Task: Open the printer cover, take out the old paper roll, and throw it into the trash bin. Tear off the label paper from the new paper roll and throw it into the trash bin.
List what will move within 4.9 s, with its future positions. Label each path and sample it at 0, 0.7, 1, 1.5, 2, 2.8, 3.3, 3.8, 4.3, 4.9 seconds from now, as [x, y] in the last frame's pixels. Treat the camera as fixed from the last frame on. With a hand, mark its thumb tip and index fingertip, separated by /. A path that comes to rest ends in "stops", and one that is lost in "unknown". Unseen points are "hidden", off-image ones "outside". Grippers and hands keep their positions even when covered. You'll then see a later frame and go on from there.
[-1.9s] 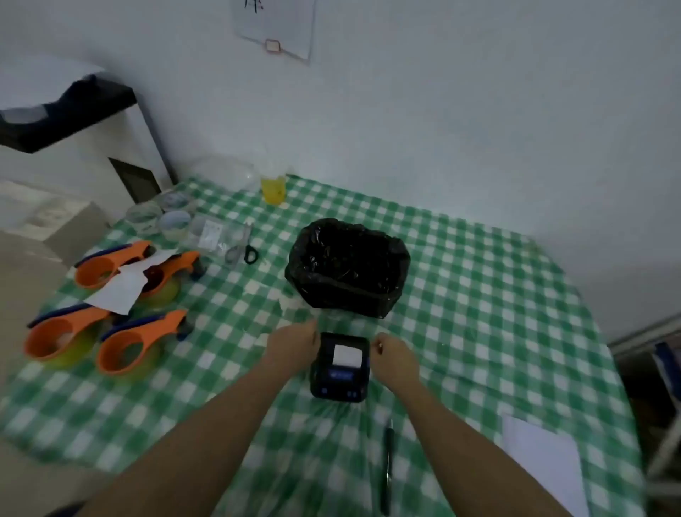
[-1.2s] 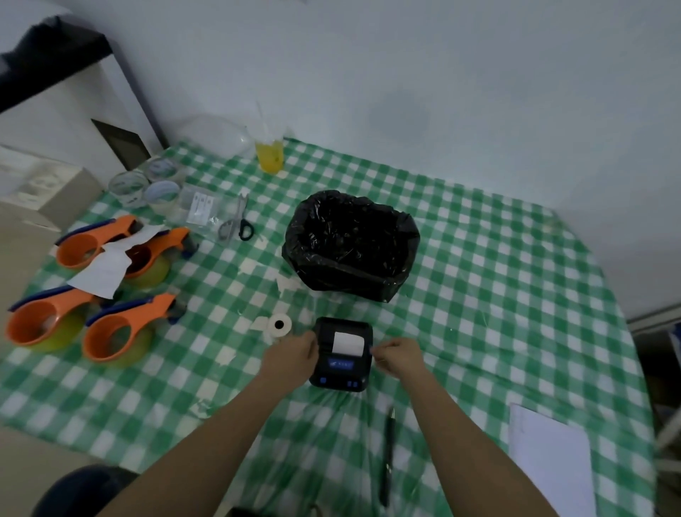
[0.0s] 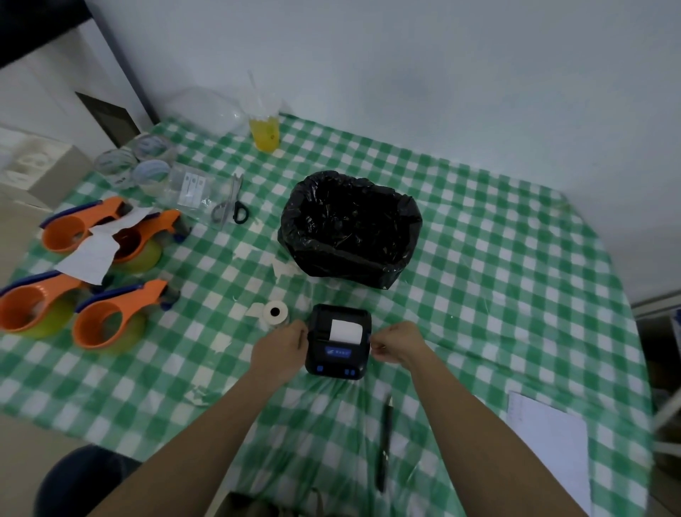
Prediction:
old white paper roll: [346, 332] [342, 322] [338, 313] [347, 200] [332, 227] stops
new white paper roll: [276, 313] [276, 313] [276, 313] [276, 313] [277, 314] [327, 287] [335, 287] [343, 303] [344, 312] [342, 310]
red-bordered label sticker: hidden hidden hidden hidden hidden [322, 301] [322, 301] [322, 301] [332, 312] [331, 308]
left hand: [302, 332]/[302, 335] [303, 324]/[301, 329] [291, 310]/[292, 313] [274, 287]/[276, 288] [280, 327]/[274, 298] [308, 267]/[318, 264] [325, 273]/[327, 255] [328, 289]/[334, 279] [335, 299]/[330, 300] [334, 293]/[333, 288]
right hand: [371, 347]/[381, 339] [347, 326]/[359, 317] [347, 318]/[349, 323] [350, 206]/[349, 204] [322, 295]/[313, 289] [326, 290]/[328, 272] [345, 290]/[345, 269] [360, 289]/[348, 283] [360, 281]/[347, 287] [355, 278]/[344, 285]

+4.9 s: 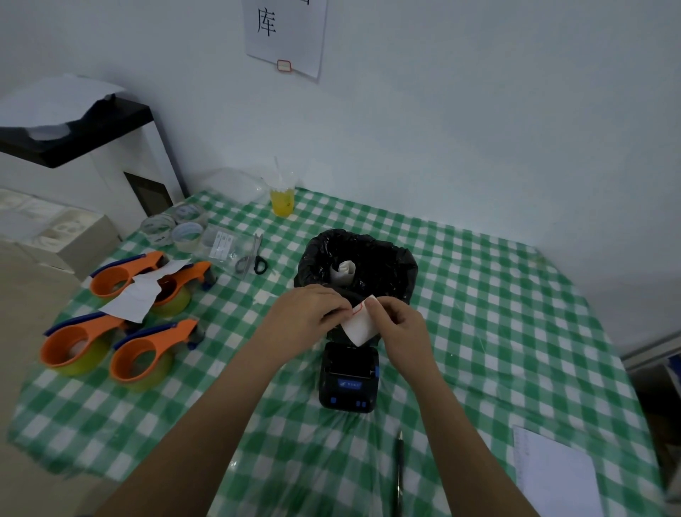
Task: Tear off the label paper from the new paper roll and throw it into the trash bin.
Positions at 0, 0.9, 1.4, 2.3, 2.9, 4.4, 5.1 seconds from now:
new white paper roll: [361, 323] [366, 322] [367, 322] [362, 318] [360, 315] [364, 308] [364, 306]
left hand: [355, 309]/[352, 309] [359, 310]/[357, 313] [361, 308]/[354, 314] [353, 304]/[354, 309] [354, 301]/[354, 304] [359, 297]/[356, 301] [353, 293]/[351, 295]

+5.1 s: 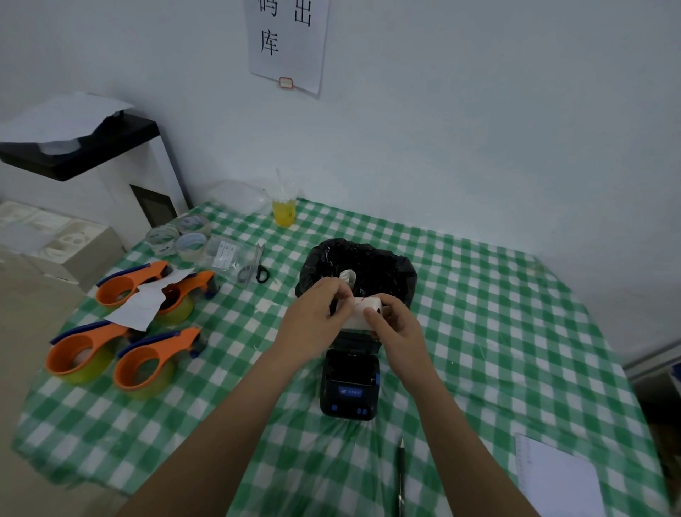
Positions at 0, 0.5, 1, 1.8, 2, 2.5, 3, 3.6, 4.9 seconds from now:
new white paper roll: [363, 312] [363, 312] [362, 312] [364, 299] [362, 295] [363, 290] [367, 270] stops
left hand: [352, 299]/[350, 301] [351, 294]/[350, 298] [349, 291]/[348, 296] [344, 283]/[353, 272] [346, 269]/[359, 271] [353, 275]/[360, 274] [368, 266]/[361, 250] [365, 264]/[358, 244] [362, 263]/[351, 243]
right hand: [366, 310]/[363, 301] [365, 310]/[363, 300] [364, 311]/[363, 300] [371, 313]/[374, 292] [368, 315]/[371, 288] [376, 309]/[374, 274] [376, 281]/[380, 279] [376, 280]/[379, 279] [379, 277]/[375, 275]

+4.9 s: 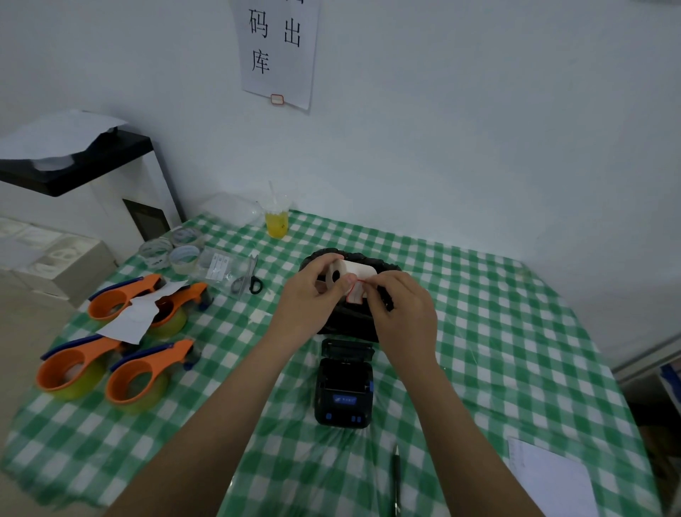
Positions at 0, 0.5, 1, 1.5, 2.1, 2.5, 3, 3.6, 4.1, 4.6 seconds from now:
new white paper roll: [354, 277] [356, 278] [357, 278] [358, 277] [358, 279] [359, 279] [361, 281] [362, 281] [363, 282] [316, 279]
red-bordered label sticker: [356, 289] [359, 288] [359, 286] [360, 287] [362, 290] [362, 292] [364, 294] [366, 294] [369, 295] [367, 271]
left hand: [351, 271]/[341, 251] [353, 269]/[345, 253] [354, 267]/[351, 258] [352, 265]/[351, 256] [353, 264]/[353, 260] [351, 264]/[351, 260] [352, 264]/[354, 262] [353, 266]/[355, 265] [353, 268]/[355, 267] [307, 269]/[306, 270]
right hand: [369, 284]/[365, 282] [370, 282]/[369, 285] [374, 282]/[370, 285] [375, 283]/[372, 285] [381, 287]/[373, 287] [379, 288]/[373, 287] [382, 291]/[374, 288] [381, 291]/[374, 287] [383, 292]/[376, 292] [381, 274]/[374, 277]

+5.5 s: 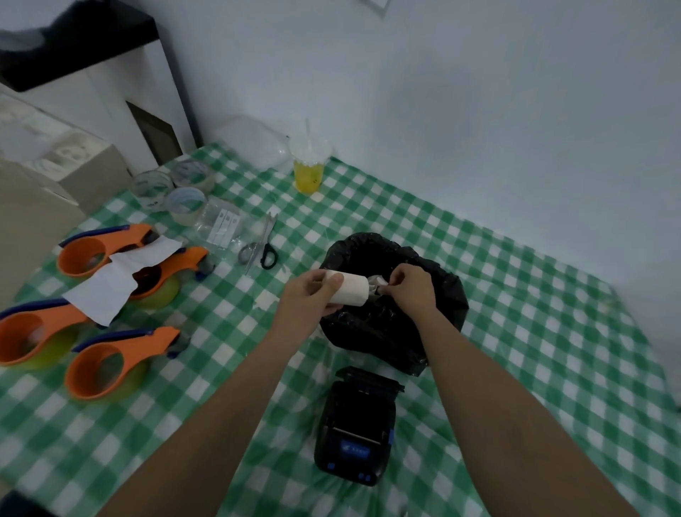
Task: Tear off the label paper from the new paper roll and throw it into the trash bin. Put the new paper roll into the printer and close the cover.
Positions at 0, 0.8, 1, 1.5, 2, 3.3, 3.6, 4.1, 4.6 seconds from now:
new white paper roll: [346, 289] [364, 340] [381, 378] [375, 419] [359, 449] [359, 414] [359, 418] [354, 431] [360, 438]
left hand: [337, 273]/[339, 272] [359, 309]/[370, 312] [385, 344]/[388, 334] [377, 450]/[394, 387] [348, 465]/[378, 391] [343, 392]/[355, 365] [335, 399]/[351, 379] [326, 418]/[344, 395] [319, 430]/[341, 406]
right hand: [381, 290]/[392, 286] [372, 348]/[374, 313] [382, 383]/[387, 357] [401, 435]/[395, 400] [374, 455]/[366, 415] [363, 441]/[364, 438] [367, 450]/[363, 443] [365, 445]/[365, 443] [363, 444]/[364, 440]

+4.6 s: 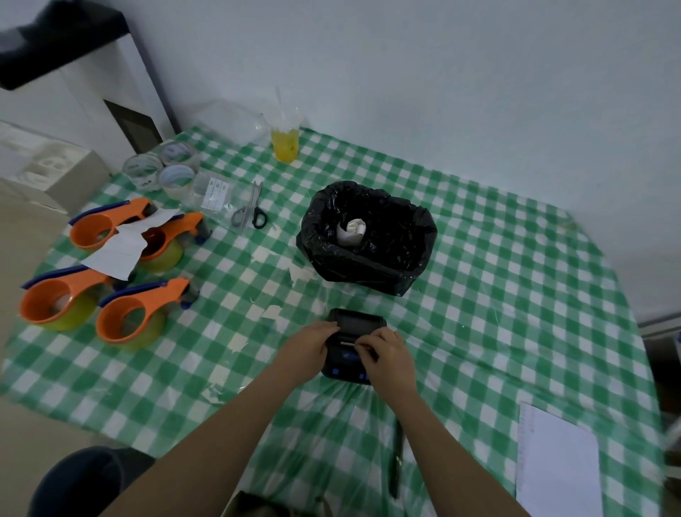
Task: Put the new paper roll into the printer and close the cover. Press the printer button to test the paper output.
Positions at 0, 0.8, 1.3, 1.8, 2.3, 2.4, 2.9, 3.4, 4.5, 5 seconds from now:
left hand: [321, 340]/[337, 323] [341, 337]/[327, 313] [333, 336]/[330, 318] [337, 367]/[339, 336] [335, 367]/[336, 336] [335, 368]/[336, 335] [334, 368]/[336, 337] [334, 369]/[335, 339] [333, 368]/[336, 340] [334, 368]/[332, 335]
right hand: [359, 347]/[360, 345] [375, 339]/[390, 339] [383, 341]/[387, 350] [388, 376]/[385, 370] [388, 380]/[384, 375] [387, 379]/[382, 375] [387, 376]/[381, 372] [389, 378]/[383, 373] [389, 379]/[384, 371] [380, 379]/[383, 367]

